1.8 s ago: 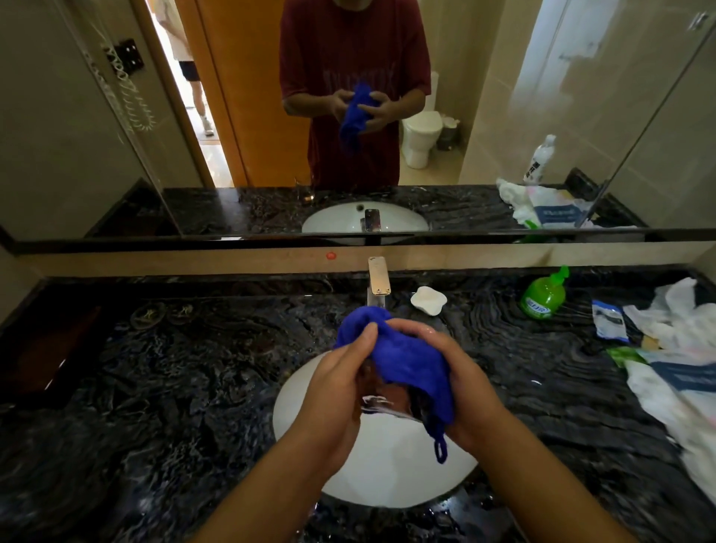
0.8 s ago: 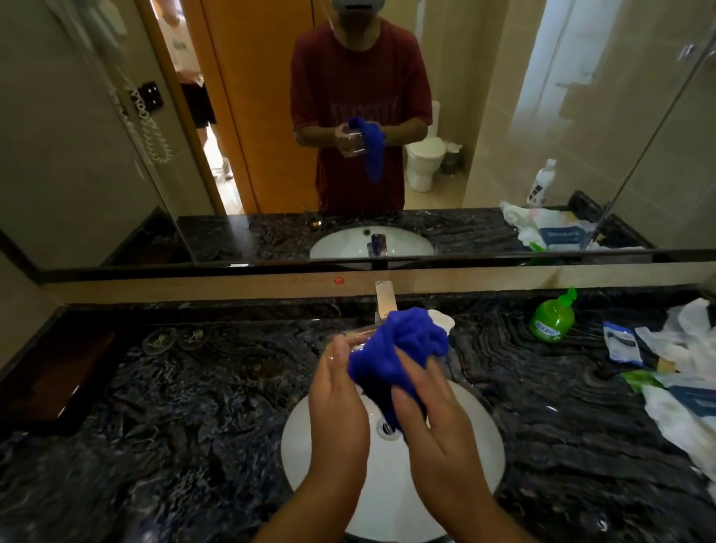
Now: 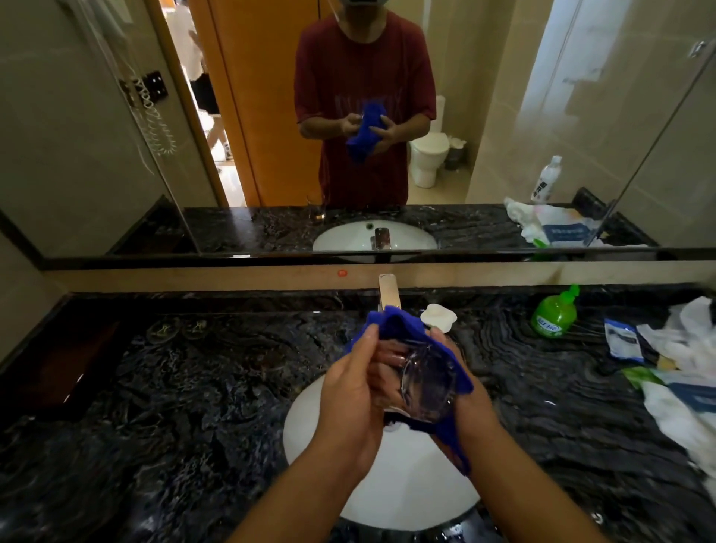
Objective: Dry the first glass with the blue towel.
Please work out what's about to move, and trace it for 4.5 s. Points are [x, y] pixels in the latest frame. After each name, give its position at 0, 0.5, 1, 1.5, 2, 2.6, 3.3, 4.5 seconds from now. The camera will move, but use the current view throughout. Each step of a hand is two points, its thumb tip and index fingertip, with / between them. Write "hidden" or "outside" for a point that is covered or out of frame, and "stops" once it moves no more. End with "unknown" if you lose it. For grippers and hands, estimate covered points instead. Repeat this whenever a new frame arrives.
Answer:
blue towel: [420, 364] [445, 343] [432, 368] [400, 378] [428, 442] [422, 414] [416, 430] [461, 388]
faceted clear glass tumbler: [412, 381] [423, 392] [370, 379] [376, 370] [388, 394] [392, 378] [376, 379] [401, 380]
left hand: [379, 332]/[401, 339] [388, 347]/[397, 354] [349, 343]/[388, 358] [355, 337]/[385, 359] [380, 356]/[386, 366] [375, 342]/[389, 353] [363, 330]/[375, 355] [410, 409]/[395, 336]
right hand: [424, 334]/[392, 343] [446, 321]/[448, 318] [449, 333]/[435, 318] [410, 396]/[390, 359] [402, 383]/[376, 387] [402, 434]/[389, 366] [395, 431]/[375, 375] [547, 373]/[415, 382]

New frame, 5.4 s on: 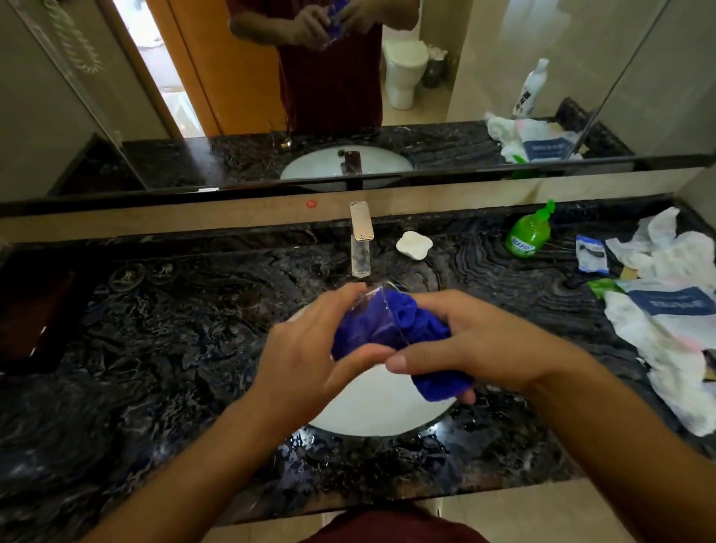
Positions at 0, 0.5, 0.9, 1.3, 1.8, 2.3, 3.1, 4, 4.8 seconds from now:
blue towel: [403, 336] [377, 323] [367, 332] [378, 327] [402, 306] [415, 339] [410, 320] [374, 354] [414, 279]
faceted clear glass tumbler: [371, 322] [347, 307] [349, 315] [349, 302] [369, 284] [379, 309] [376, 297] [348, 325] [334, 294]
left hand: [384, 342]/[361, 286] [309, 263]/[377, 302] [327, 274]/[376, 309] [311, 278]/[333, 278] [304, 238]/[361, 256] [391, 330]/[364, 269] [383, 308]/[373, 263] [341, 272]/[352, 292] [309, 258]/[352, 277]
right hand: [389, 358]/[380, 340] [361, 343]/[345, 316] [366, 379]/[341, 316] [358, 350]/[349, 322] [404, 323]/[395, 306] [456, 311]/[398, 328] [394, 270]/[375, 298] [364, 323]/[332, 318] [385, 355]/[395, 268]

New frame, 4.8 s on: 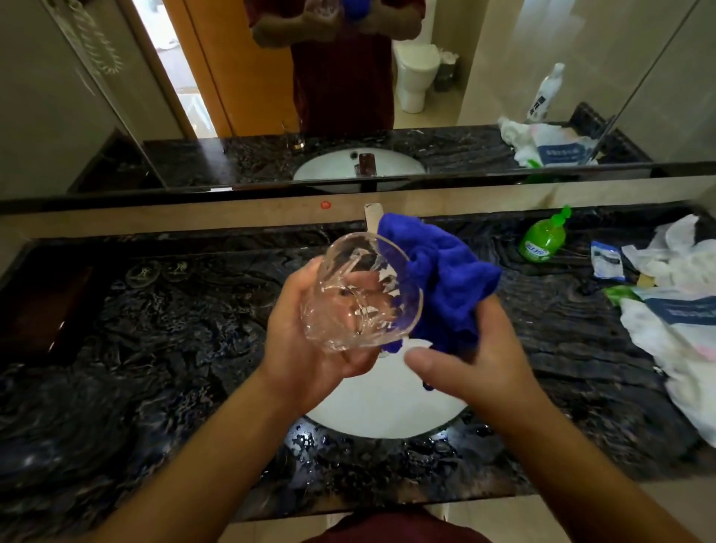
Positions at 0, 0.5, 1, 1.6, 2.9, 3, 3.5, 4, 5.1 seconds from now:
blue towel: [442, 280] [444, 270] [428, 291] [436, 277] [477, 271] [475, 258] [392, 267] [437, 288] [433, 295]
faceted clear glass tumbler: [360, 293] [418, 304] [414, 341] [406, 333] [413, 300] [409, 298] [426, 321] [444, 345] [389, 314]
left hand: [338, 257]/[378, 277] [355, 276]/[357, 248] [419, 303]/[417, 333] [378, 265]/[408, 304] [373, 282]/[422, 287] [364, 282]/[419, 281] [350, 249]/[415, 256] [389, 260]/[428, 278] [370, 269]/[396, 286]
right hand: [412, 355]/[421, 269] [420, 327]/[426, 256] [396, 334]/[400, 291] [441, 295]/[430, 272] [465, 300]/[480, 247] [466, 299]/[465, 240] [371, 316]/[365, 271] [418, 276]/[423, 281] [452, 268]/[441, 239]

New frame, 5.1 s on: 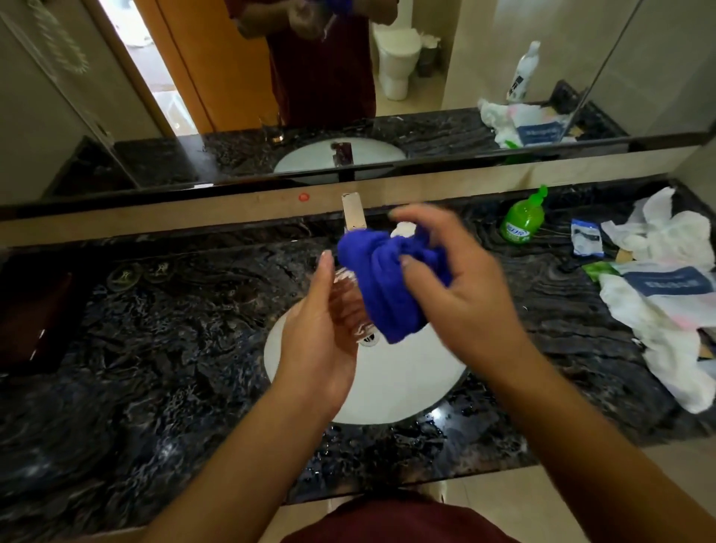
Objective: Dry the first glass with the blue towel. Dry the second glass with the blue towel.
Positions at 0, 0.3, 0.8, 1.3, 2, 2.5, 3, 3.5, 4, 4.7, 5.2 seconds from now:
blue towel: [392, 278] [394, 330] [406, 367] [406, 324] [415, 266] [368, 322] [401, 316] [355, 349] [323, 374] [262, 360] [215, 372]
faceted clear glass tumbler: [356, 300] [357, 306] [370, 324] [404, 255] [371, 310] [350, 308] [331, 296] [315, 288] [285, 321] [139, 411] [64, 503]
left hand: [333, 256]/[363, 272] [321, 268]/[344, 286] [374, 264]/[375, 303] [415, 318]/[376, 256] [351, 289]/[356, 277] [334, 280]/[344, 288] [319, 262]/[337, 260] [279, 257]/[323, 278] [242, 300]/[263, 303] [114, 420]/[138, 397] [42, 510]/[59, 489]
right hand: [409, 250]/[397, 221] [405, 311]/[388, 308] [382, 315]/[362, 322] [394, 283]/[389, 268] [426, 276]/[417, 225] [381, 371]/[349, 323] [413, 359]/[402, 322] [336, 324]/[345, 275] [281, 357]/[301, 286] [260, 359]/[249, 335] [218, 361]/[213, 347]

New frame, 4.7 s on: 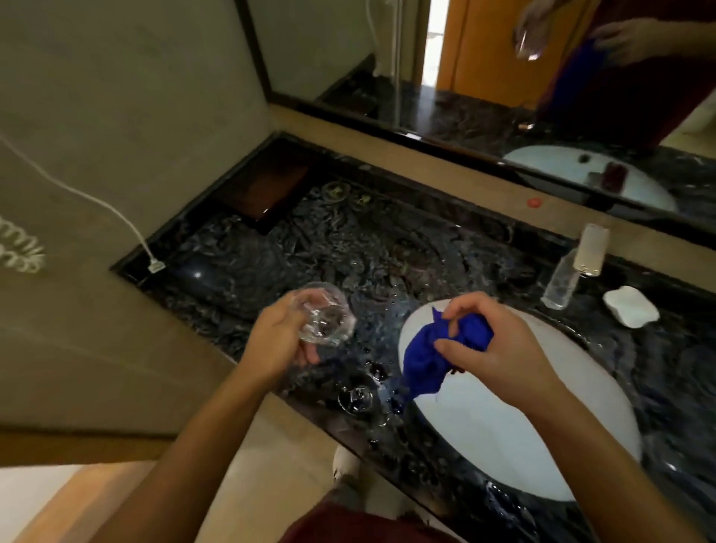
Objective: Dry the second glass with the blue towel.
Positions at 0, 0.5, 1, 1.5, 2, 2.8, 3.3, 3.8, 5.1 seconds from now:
blue towel: [442, 349] [386, 324] [384, 332] [409, 337] [453, 374] [468, 366] [463, 331] [523, 346] [535, 313]
faceted clear glass tumbler: [323, 317] [236, 334] [246, 339] stops
smooth clear glass tumbler: [358, 397] [358, 397] [358, 397] [358, 397] [356, 393] [400, 386] [433, 360] [475, 325] [482, 342]
left hand: [305, 310]/[327, 304] [224, 328]/[237, 321] [238, 337]/[249, 328] [231, 331]/[223, 317] [364, 416]/[359, 401] [389, 380]/[398, 395] [437, 352]/[450, 373] [439, 293]/[464, 305] [463, 311]/[483, 328]
right hand: [438, 346]/[446, 321] [392, 317]/[398, 304] [389, 324]/[394, 311] [415, 325]/[422, 315] [459, 361]/[468, 352] [498, 347]/[515, 346] [431, 328]/[467, 317] [531, 325]/[510, 306] [550, 309]/[546, 288]

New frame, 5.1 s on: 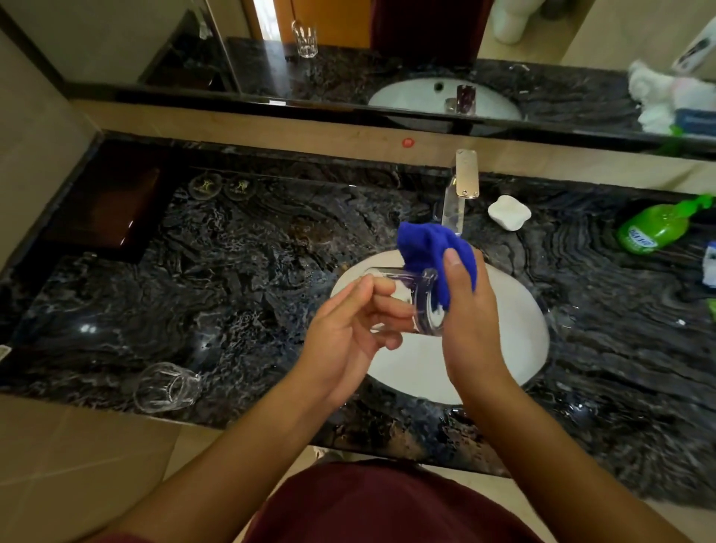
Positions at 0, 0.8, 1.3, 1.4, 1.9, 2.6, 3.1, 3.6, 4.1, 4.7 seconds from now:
blue towel: [436, 257] [428, 256] [444, 265] [443, 266] [474, 253] [407, 247] [410, 255] [459, 292] [481, 316] [475, 313]
smooth clear glass tumbler: [401, 300] [413, 289] [443, 294] [447, 304] [443, 252] [437, 281] [433, 305] [420, 264] [492, 276] [465, 277]
left hand: [372, 279]/[395, 290] [374, 272]/[400, 279] [393, 281]/[412, 293] [399, 274]/[419, 296] [393, 244]/[421, 256] [337, 229]/[412, 233] [365, 247]/[409, 268] [361, 222]/[392, 258] [489, 208]/[465, 220] [462, 292]/[427, 263]
right hand: [447, 250]/[438, 230] [445, 236]/[411, 232] [469, 252]/[428, 240] [465, 255]/[419, 244] [495, 241]/[469, 220] [392, 294]/[381, 267] [412, 234]/[396, 245] [473, 256]/[423, 262] [512, 301]/[437, 283] [488, 278]/[460, 297]

